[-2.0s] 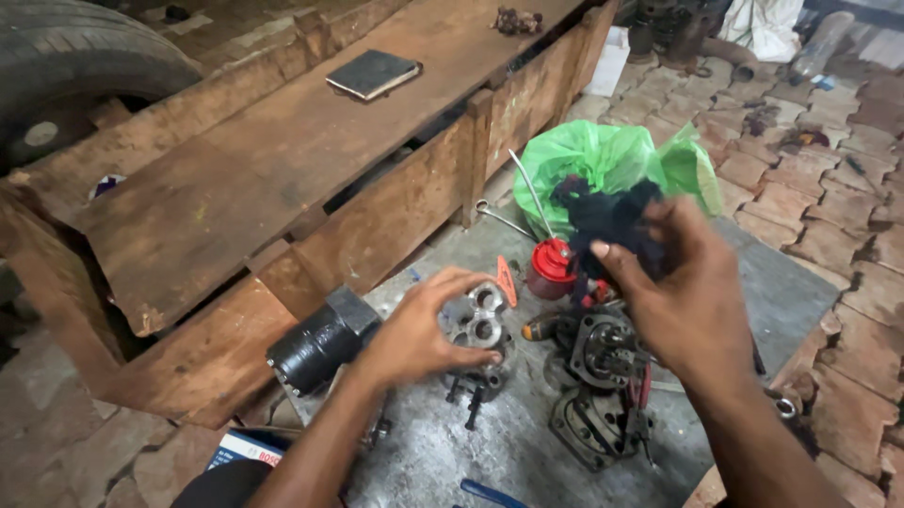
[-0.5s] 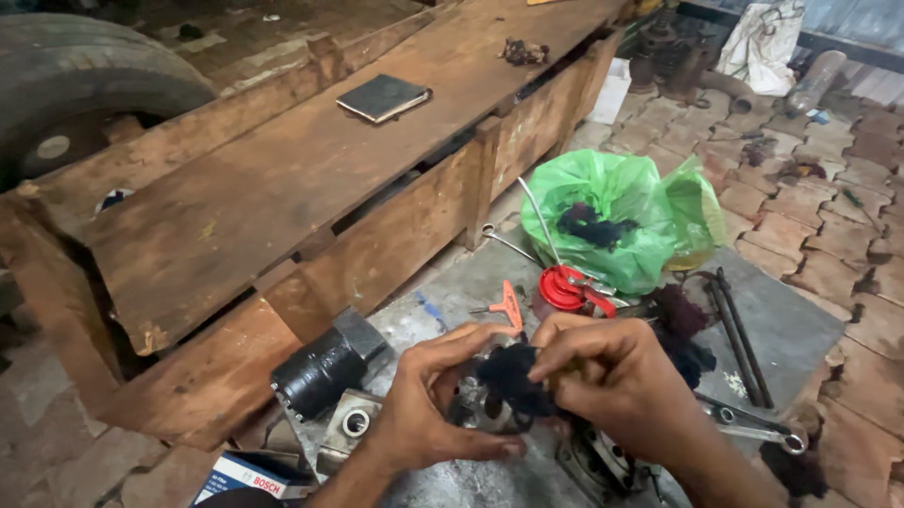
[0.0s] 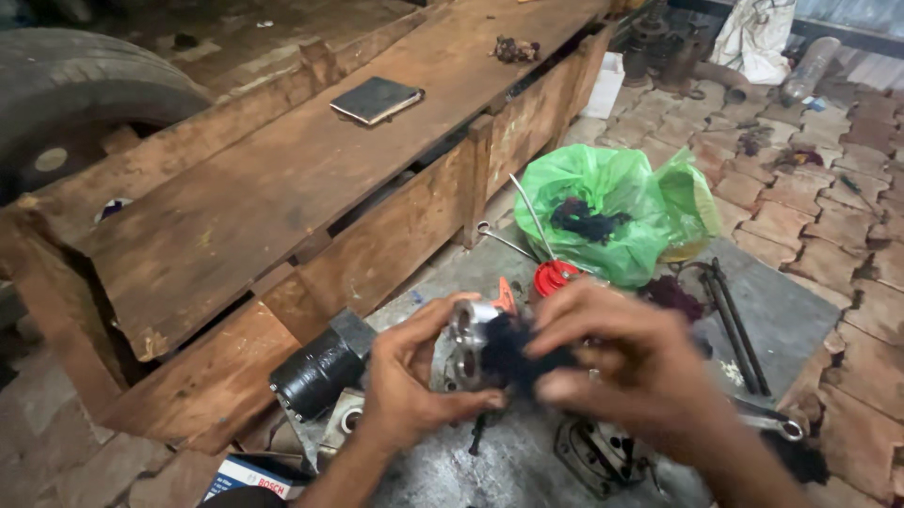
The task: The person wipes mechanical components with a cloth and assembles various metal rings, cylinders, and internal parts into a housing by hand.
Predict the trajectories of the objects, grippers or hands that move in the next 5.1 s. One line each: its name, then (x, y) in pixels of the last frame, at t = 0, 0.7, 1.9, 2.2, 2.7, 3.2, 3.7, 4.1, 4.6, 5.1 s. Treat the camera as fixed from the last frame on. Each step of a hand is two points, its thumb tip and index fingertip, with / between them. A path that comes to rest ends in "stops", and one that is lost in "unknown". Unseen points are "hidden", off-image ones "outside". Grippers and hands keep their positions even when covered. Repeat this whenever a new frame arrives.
figure-eight metal bushing block: (470, 344) (479, 374) (503, 389) (503, 371) (489, 381) (478, 369) (467, 351) (474, 355) (462, 356) (472, 354)
dark navy wiping cloth: (517, 356) (503, 347) (512, 349) (523, 312) (502, 335) (490, 351) (489, 382) (488, 390) (478, 374) (511, 403)
left hand: (499, 403)/(481, 303) (522, 422)/(506, 327) (505, 412)/(492, 328) (506, 411)/(488, 331) (496, 409)/(474, 330) (493, 402)/(471, 318) (484, 385)/(468, 314) (495, 399)/(476, 318) (477, 406)/(464, 331) (475, 401)/(465, 322)
right hand: (531, 397)/(538, 365) (520, 367)/(535, 358) (516, 364)/(508, 345) (530, 306)/(522, 325) (495, 351)/(519, 347) (490, 367)/(508, 346) (502, 399)/(489, 380) (524, 395)/(516, 382) (501, 393)/(481, 368) (507, 382)/(516, 392)

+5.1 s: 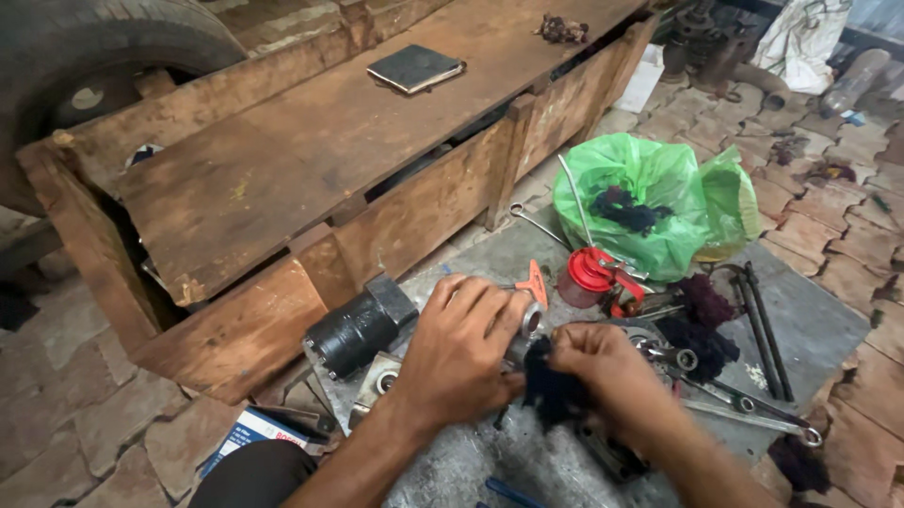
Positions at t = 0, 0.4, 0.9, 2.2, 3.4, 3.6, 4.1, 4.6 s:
figure-eight metal bushing block: (527, 330) (527, 312) (524, 324) (527, 306) (536, 335) (541, 338) (524, 321) (529, 321)
dark navy wiping cloth: (552, 384) (602, 366) (573, 378) (559, 459) (583, 420) (581, 424) (591, 423) (594, 429)
left hand: (524, 377)/(525, 296) (519, 358)/(524, 273) (521, 370)/(529, 281) (522, 334)/(520, 286) (529, 364)/(527, 297) (529, 363)/(532, 299) (550, 372)/(516, 260) (557, 387)/(540, 279)
right hand: (549, 363)/(557, 373) (593, 373)/(577, 331) (580, 391)/(531, 339) (542, 483)/(521, 354) (553, 397)/(562, 334) (553, 394)/(569, 334) (559, 399)/(569, 327) (562, 405)/(574, 332)

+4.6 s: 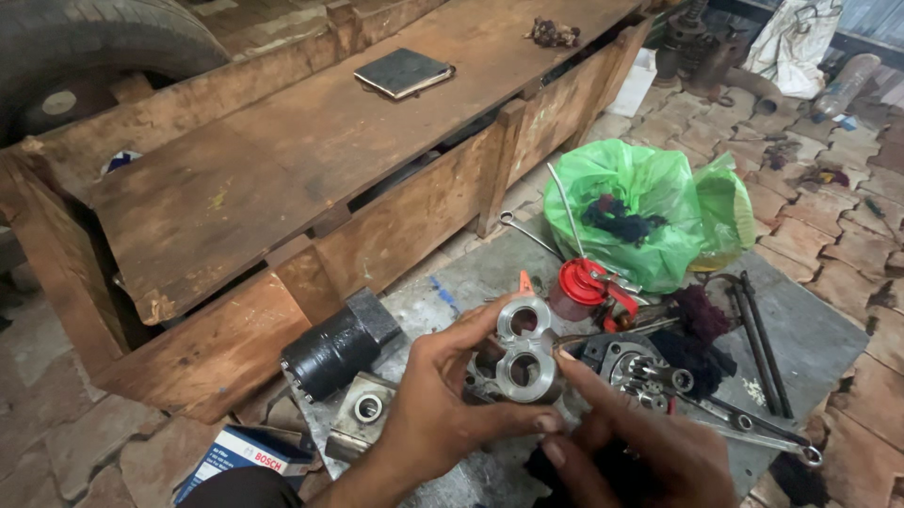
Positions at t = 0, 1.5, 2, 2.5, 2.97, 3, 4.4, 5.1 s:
figure-eight metal bushing block: (524, 349) (520, 339) (530, 326) (526, 302) (521, 315) (522, 316) hidden hidden
dark navy wiping cloth: (593, 468) (527, 308) (551, 279) (503, 282) (517, 282) (518, 282) (516, 331) hidden
left hand: (553, 425)/(537, 300) (525, 358)/(523, 292) (536, 365)/(536, 287) (537, 349)/(524, 270) (505, 291)/(515, 280) (508, 294)/(521, 284) (505, 286)/(521, 286) (472, 247)/(498, 254)
right hand: (559, 439)/(572, 360) (514, 318)/(526, 293) (552, 276)/(571, 273) (526, 312)/(523, 270) (534, 302)/(518, 280) (531, 307)/(515, 281) (496, 330)/(497, 293) (502, 329)/(498, 296)

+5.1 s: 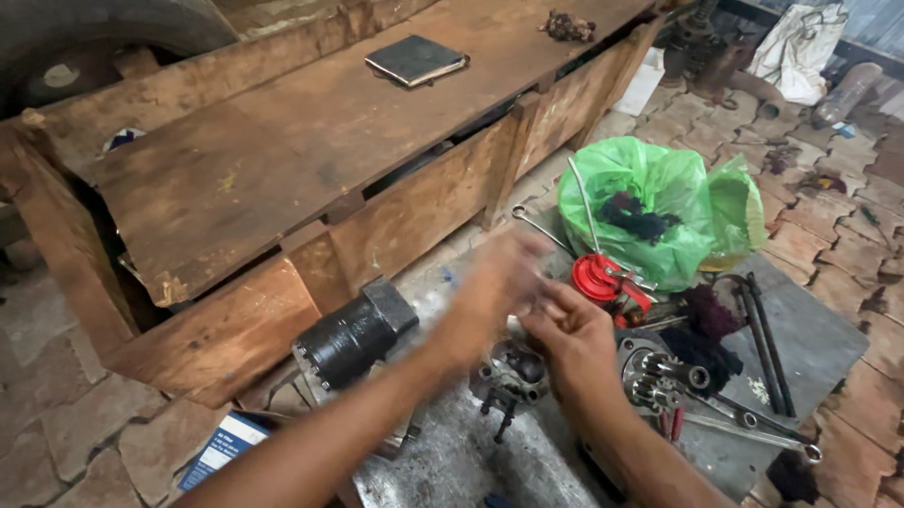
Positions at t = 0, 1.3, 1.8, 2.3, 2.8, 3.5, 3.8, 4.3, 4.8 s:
figure-eight metal bushing block: hidden hidden (510, 325) (509, 329) (507, 333) (551, 302) (563, 322) (533, 320) (529, 304)
dark navy wiping cloth: hidden (545, 329) (456, 255) (534, 307) (464, 255) (518, 307) (523, 322) (552, 298) (524, 348)
left hand: (497, 239)/(522, 247) (547, 279)/(547, 299) (459, 222)/(480, 209) (524, 259)/(531, 284) (454, 207)/(484, 226) (589, 358)/(570, 258) (582, 368)/(579, 269) (559, 343)/(544, 259) (555, 356)/(556, 287)
right hand: (520, 322)/(516, 289) (529, 349)/(531, 350) (532, 326)/(506, 310) (526, 332)/(513, 337) (520, 341)/(497, 323) (590, 289)/(548, 294) (559, 316)/(544, 305) (575, 304)/(575, 276) (567, 365)/(565, 349)

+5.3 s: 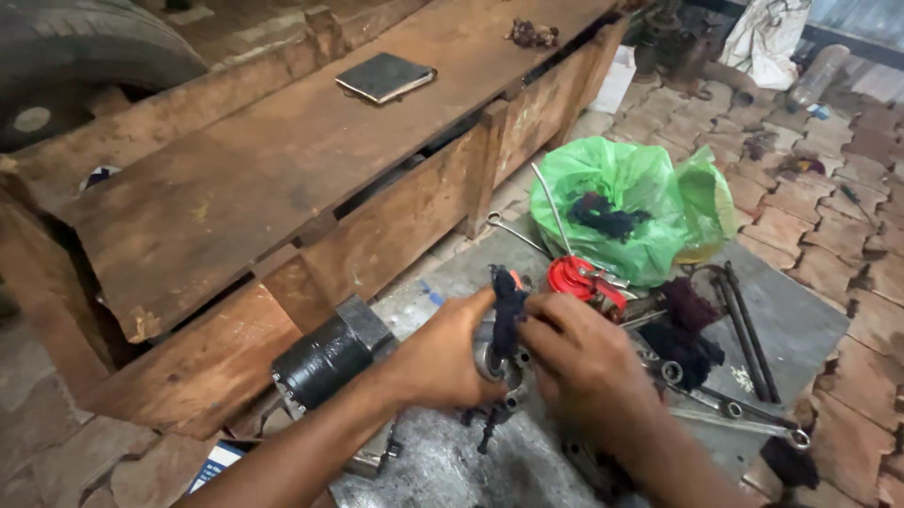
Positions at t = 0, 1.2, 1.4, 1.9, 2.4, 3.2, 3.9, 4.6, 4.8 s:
figure-eight metal bushing block: (490, 353) (482, 320) (496, 343) (503, 342) (474, 315) (455, 279) (475, 307) (480, 329) (465, 331)
dark navy wiping cloth: (506, 316) (515, 323) (534, 366) (521, 361) (599, 325) (534, 348) (486, 344) (538, 268) (494, 334)
left hand: (510, 377)/(519, 298) (510, 355)/(510, 287) (511, 374)/(520, 303) (498, 349)/(517, 304) (517, 357)/(508, 272) (430, 304)/(493, 256) (447, 294)/(502, 278) (458, 289)/(494, 285) (450, 285)/(483, 282)
right hand: (533, 350)/(523, 322) (511, 347)/(500, 311) (518, 343)/(514, 316) (520, 326)/(528, 342) (600, 281)/(608, 275) (541, 331)/(529, 314) (482, 362)/(483, 312) (522, 281)/(531, 259) (519, 349)/(499, 329)

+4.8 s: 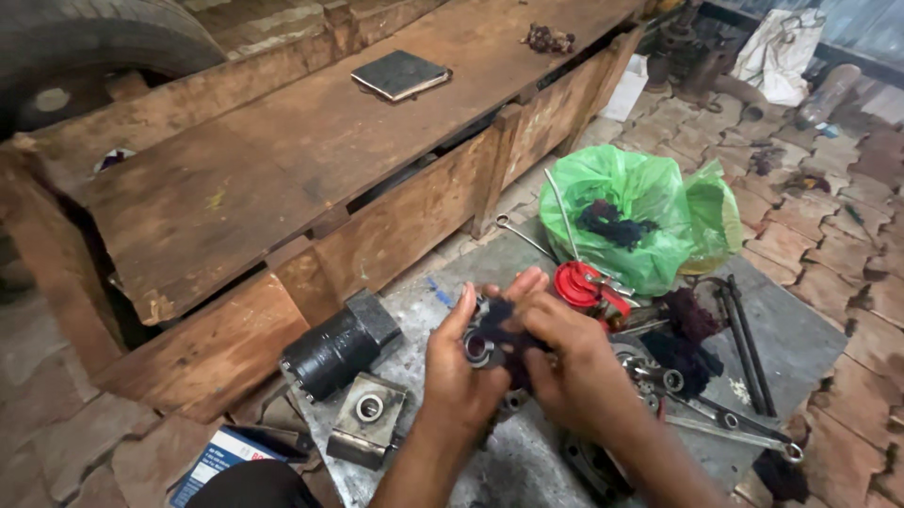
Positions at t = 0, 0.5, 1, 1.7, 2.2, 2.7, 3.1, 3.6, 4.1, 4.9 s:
figure-eight metal bushing block: (479, 334) (487, 332) (462, 320) (507, 357) (501, 359) (503, 327) (507, 331) (512, 335) (471, 327) (466, 326)
dark navy wiping cloth: (508, 339) (503, 344) (539, 401) (508, 336) (506, 341) (520, 351) (528, 386) (543, 386) (560, 398) (544, 374)
left hand: (466, 288)/(499, 286) (451, 286)/(495, 282) (422, 277)/(470, 264) (457, 294)/(512, 277) (451, 291)/(522, 281) (464, 284)/(530, 283) (494, 318)/(534, 297) (485, 308)/(532, 290) (419, 300)/(500, 278) (403, 296)/(490, 286)
right hand: (533, 354)/(514, 333) (516, 330)/(506, 309) (548, 387)/(521, 371) (528, 333)/(521, 307) (516, 366)/(506, 336) (534, 352)/(520, 321) (536, 358)/(507, 345) (543, 399)/(509, 336) (541, 399)/(507, 338) (535, 368)/(541, 350)

